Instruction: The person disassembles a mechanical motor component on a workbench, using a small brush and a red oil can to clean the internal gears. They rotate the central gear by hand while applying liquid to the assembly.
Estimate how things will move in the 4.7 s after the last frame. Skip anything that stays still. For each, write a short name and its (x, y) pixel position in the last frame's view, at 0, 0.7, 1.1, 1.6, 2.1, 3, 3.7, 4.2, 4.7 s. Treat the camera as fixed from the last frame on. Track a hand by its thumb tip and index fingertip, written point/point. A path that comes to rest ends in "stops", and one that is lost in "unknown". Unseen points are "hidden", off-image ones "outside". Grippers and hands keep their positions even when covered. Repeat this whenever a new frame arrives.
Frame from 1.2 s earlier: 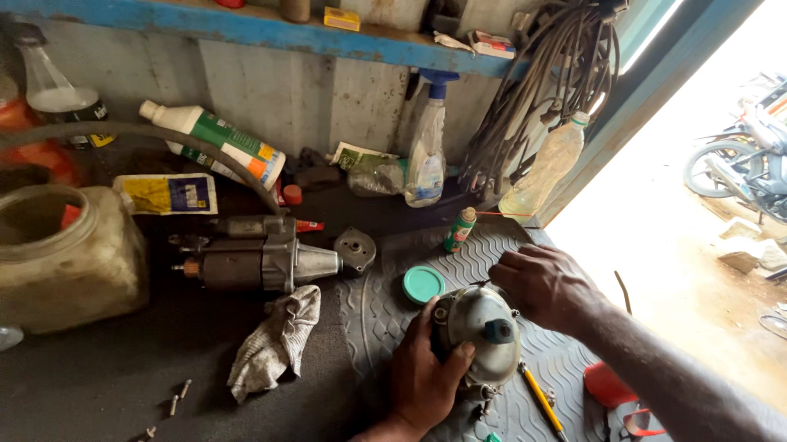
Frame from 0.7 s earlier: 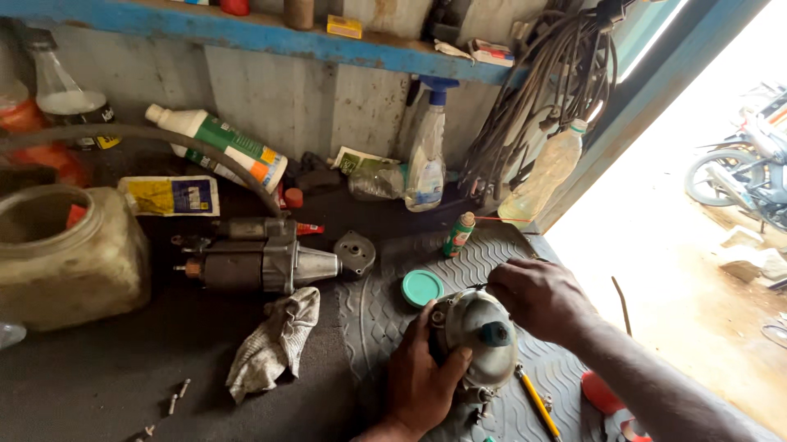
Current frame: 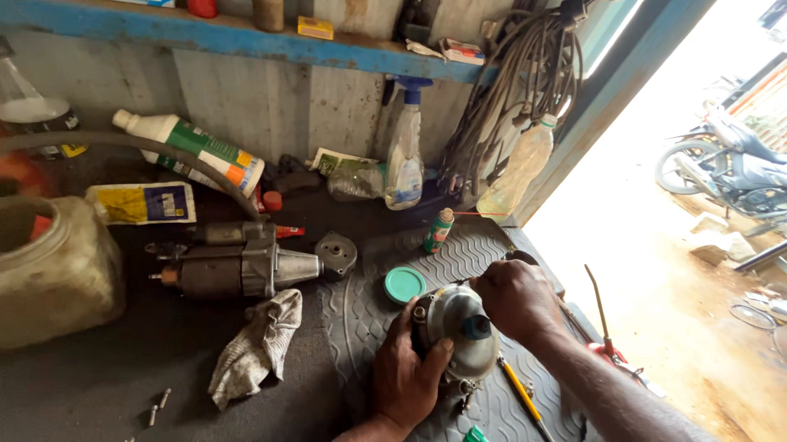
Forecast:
small metal hex key: (469, 281) (482, 326) (490, 351) (490, 308) (482, 293) (476, 289) (471, 290) (492, 293) (480, 291)
left hand: (449, 340)/(417, 295) (424, 329)/(409, 288) (441, 342)/(416, 301) (442, 340)/(420, 294) (443, 342)/(418, 300) (440, 341)/(418, 301) (441, 344)/(410, 301) (440, 343)/(423, 305) (436, 341)/(417, 301)
right hand: (472, 277)/(482, 285) (495, 315)/(497, 329) (496, 324)/(495, 334) (495, 312)/(495, 306) (485, 294)/(485, 288) (482, 300)/(484, 288) (481, 293)/(481, 288) (499, 302)/(504, 301) (480, 303)/(485, 312)

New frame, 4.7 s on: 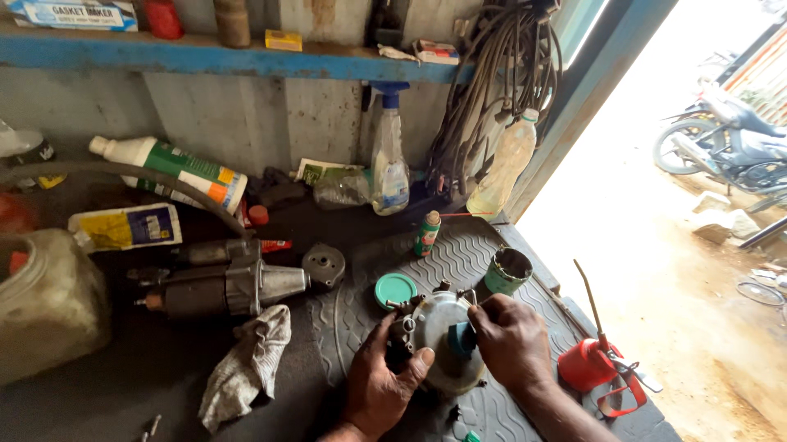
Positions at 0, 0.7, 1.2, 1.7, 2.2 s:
right hand: (473, 309)/(479, 318) (479, 291)/(480, 295) (470, 297)/(475, 294) (476, 300)/(469, 294) (475, 295)/(474, 289)

